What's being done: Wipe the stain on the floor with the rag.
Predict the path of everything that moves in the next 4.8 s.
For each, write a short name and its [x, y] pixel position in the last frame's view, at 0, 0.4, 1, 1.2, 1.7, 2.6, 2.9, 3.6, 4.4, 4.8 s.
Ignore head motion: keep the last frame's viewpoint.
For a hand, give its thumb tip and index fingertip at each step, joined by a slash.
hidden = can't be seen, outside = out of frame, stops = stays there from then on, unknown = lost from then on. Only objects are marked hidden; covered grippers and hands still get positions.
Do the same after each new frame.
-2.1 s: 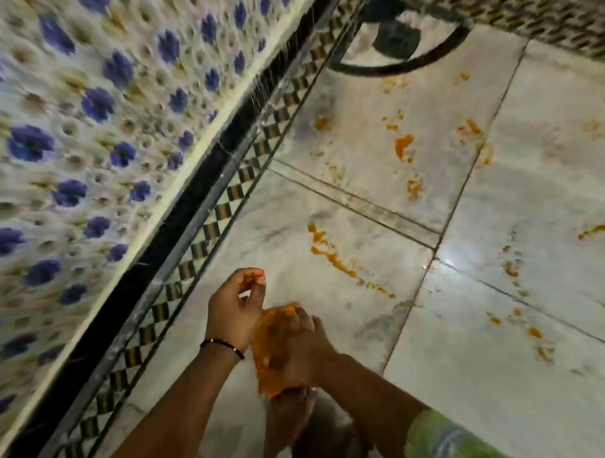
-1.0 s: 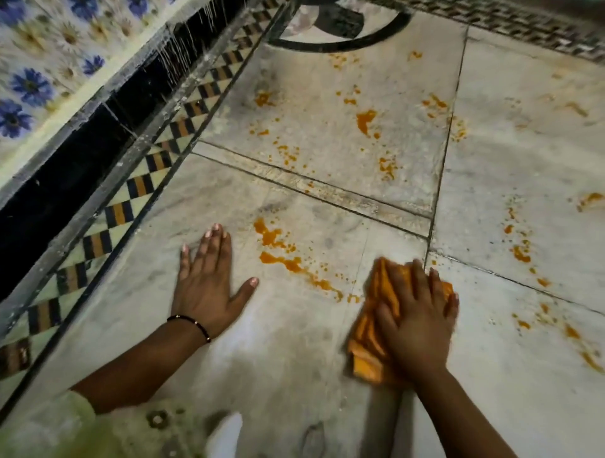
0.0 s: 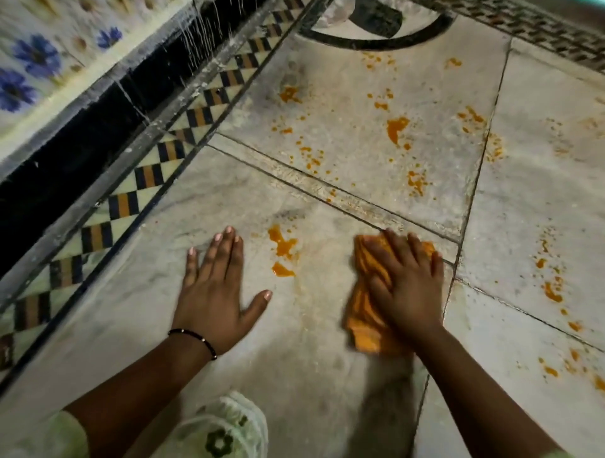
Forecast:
orange rag: [389, 293] [351, 292] [329, 278] [272, 256] [229, 239] [341, 257] [397, 366] [479, 331] [526, 366] [524, 313]
left hand: [267, 288]/[236, 238] [251, 292]/[214, 234] [226, 290]/[178, 232] [206, 302]/[149, 249] [206, 300]/[139, 247] [211, 302]/[147, 248] [310, 291]/[283, 218] [349, 304]/[338, 244] [455, 358]/[441, 282] [455, 359]/[444, 286]
right hand: [370, 274]/[368, 236] [331, 293]/[316, 256] [313, 272]/[297, 242] [237, 249]/[243, 210] [193, 233]/[177, 206] [306, 250]/[301, 216] [356, 369]/[362, 308] [451, 343]/[435, 286] [493, 375]/[474, 325] [494, 313]/[476, 272]

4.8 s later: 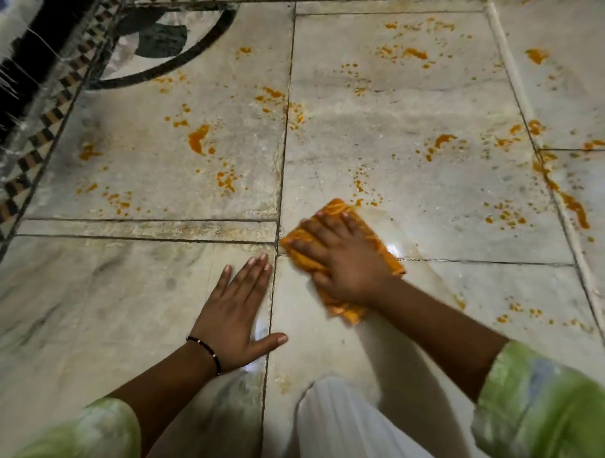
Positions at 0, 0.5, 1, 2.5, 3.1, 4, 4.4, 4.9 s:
orange rag: [342, 258] [395, 274] [440, 306] [486, 328] [496, 321] [439, 241] [429, 279] [409, 243]
left hand: [288, 330]/[268, 265] [287, 330]/[268, 266] [348, 306]/[330, 253] [356, 312]/[336, 261] [356, 313]/[337, 260] [356, 313]/[338, 262] [340, 307]/[332, 255] [320, 248]/[307, 195]
right hand: [312, 272]/[294, 239] [365, 279]/[346, 241] [412, 311]/[397, 264] [450, 327]/[441, 282] [459, 318]/[452, 272] [403, 226]/[403, 197] [399, 284]/[381, 245] [383, 250]/[362, 218]

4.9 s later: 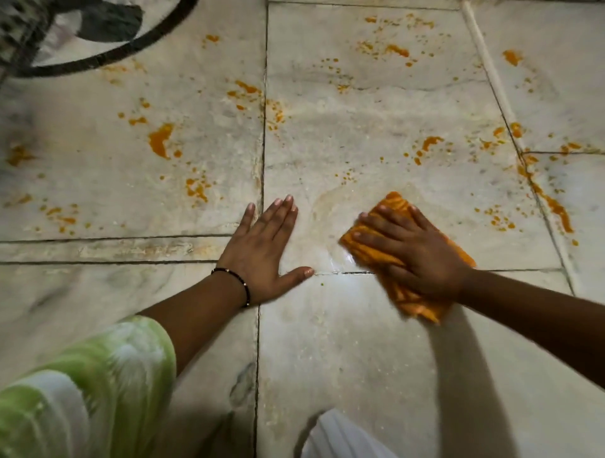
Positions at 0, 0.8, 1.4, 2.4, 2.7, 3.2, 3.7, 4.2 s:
orange rag: [406, 255] [352, 215] [335, 286] [270, 239] [227, 196] [225, 186] [204, 186] [194, 210]
left hand: [312, 264]/[294, 204] [302, 262]/[291, 200] [239, 286]/[229, 233] [178, 274]/[157, 224] [179, 273]/[158, 224] [179, 273]/[157, 222] [178, 271]/[157, 221] [121, 267]/[94, 218]
right hand: [379, 263]/[355, 228] [320, 208]/[309, 175] [311, 280]/[304, 236] [245, 240]/[231, 201] [190, 194]/[181, 163] [187, 177]/[184, 147] [164, 181]/[159, 155] [151, 209]/[148, 175]

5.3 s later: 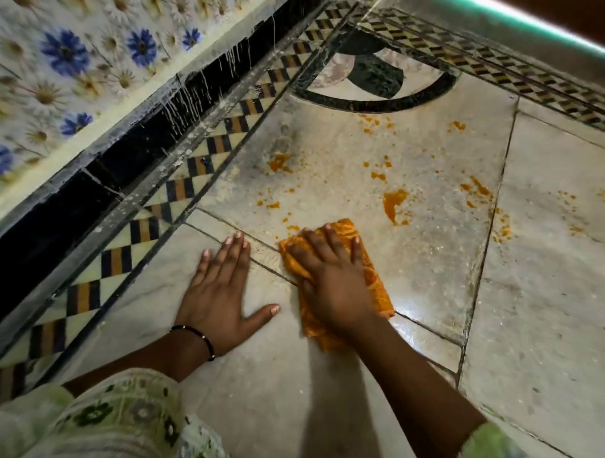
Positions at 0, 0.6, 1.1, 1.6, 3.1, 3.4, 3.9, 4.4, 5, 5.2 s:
orange rag: [335, 281] [318, 277] [305, 266] [299, 249] [327, 244] [357, 238] [339, 203] [329, 178] [367, 185] [349, 239]
left hand: [279, 300]/[245, 244] [265, 288]/[225, 225] [254, 281]/[218, 222] [254, 282]/[218, 222] [254, 248]/[216, 187] [269, 213]/[231, 165] [270, 213]/[230, 167] [268, 214]/[223, 173] [272, 215]/[226, 166] [271, 215]/[229, 170]
right hand: [299, 276]/[288, 242] [289, 279]/[265, 246] [278, 270]/[254, 242] [267, 253]/[247, 223] [294, 231]/[283, 205] [331, 236]/[316, 206] [313, 193]/[310, 168] [305, 181]/[287, 159] [336, 191]/[326, 161] [324, 267]/[303, 234]

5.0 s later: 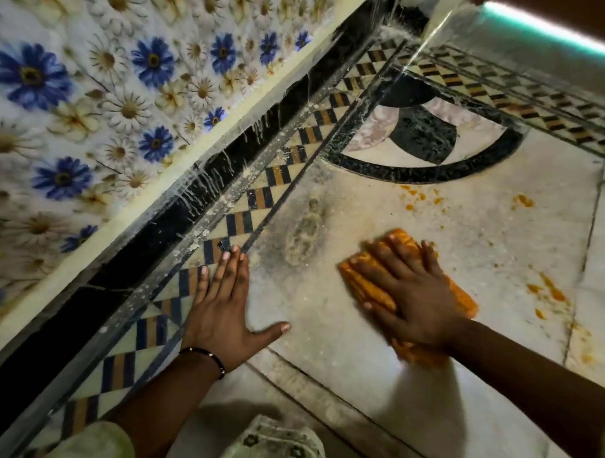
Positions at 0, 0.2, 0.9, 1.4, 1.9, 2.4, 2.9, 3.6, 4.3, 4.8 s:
orange rag: [406, 295] [381, 357] [506, 331] [508, 309] [497, 282] [477, 249] [454, 225] [409, 227] [520, 339] [555, 394]
left hand: [290, 322]/[242, 253] [290, 321]/[246, 257] [398, 309]/[357, 241] [400, 311]/[357, 241] [399, 308]/[355, 243] [400, 314]/[352, 251] [400, 310]/[357, 239] [400, 311]/[356, 241] [402, 313]/[358, 237] [412, 322]/[377, 253]
right hand: [367, 297]/[357, 253] [348, 393]/[325, 346] [467, 320]/[454, 277] [476, 299]/[458, 256] [462, 269]/[448, 230] [453, 234]/[443, 200] [423, 207]/[417, 178] [378, 224]/[360, 199] [476, 340]/[461, 291] [514, 395]/[490, 347]

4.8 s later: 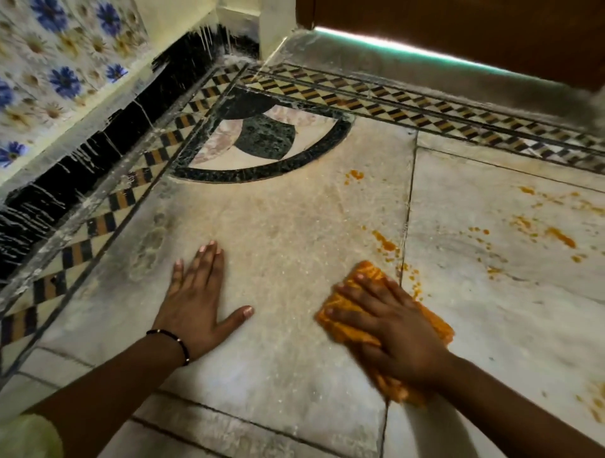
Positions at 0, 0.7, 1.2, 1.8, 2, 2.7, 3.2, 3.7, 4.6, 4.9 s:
orange rag: [383, 330] [418, 262] [414, 253] [399, 249] [383, 288] [412, 224] [401, 221] [361, 214] [423, 285] [526, 358]
left hand: [253, 302]/[222, 247] [324, 320]/[290, 257] [323, 319]/[291, 260] [326, 318]/[291, 259] [321, 314]/[291, 257] [327, 267]/[307, 213] [327, 266]/[306, 215] [327, 267]/[306, 217] [332, 266]/[304, 220] [415, 329]/[381, 268]
right hand: [354, 343]/[329, 305] [384, 248]/[373, 219] [386, 245]/[369, 216] [368, 233]/[357, 207] [354, 296]/[330, 264] [387, 211]/[379, 183] [379, 214]/[367, 187] [336, 214]/[317, 192] [390, 276]/[371, 251] [490, 342]/[471, 301]

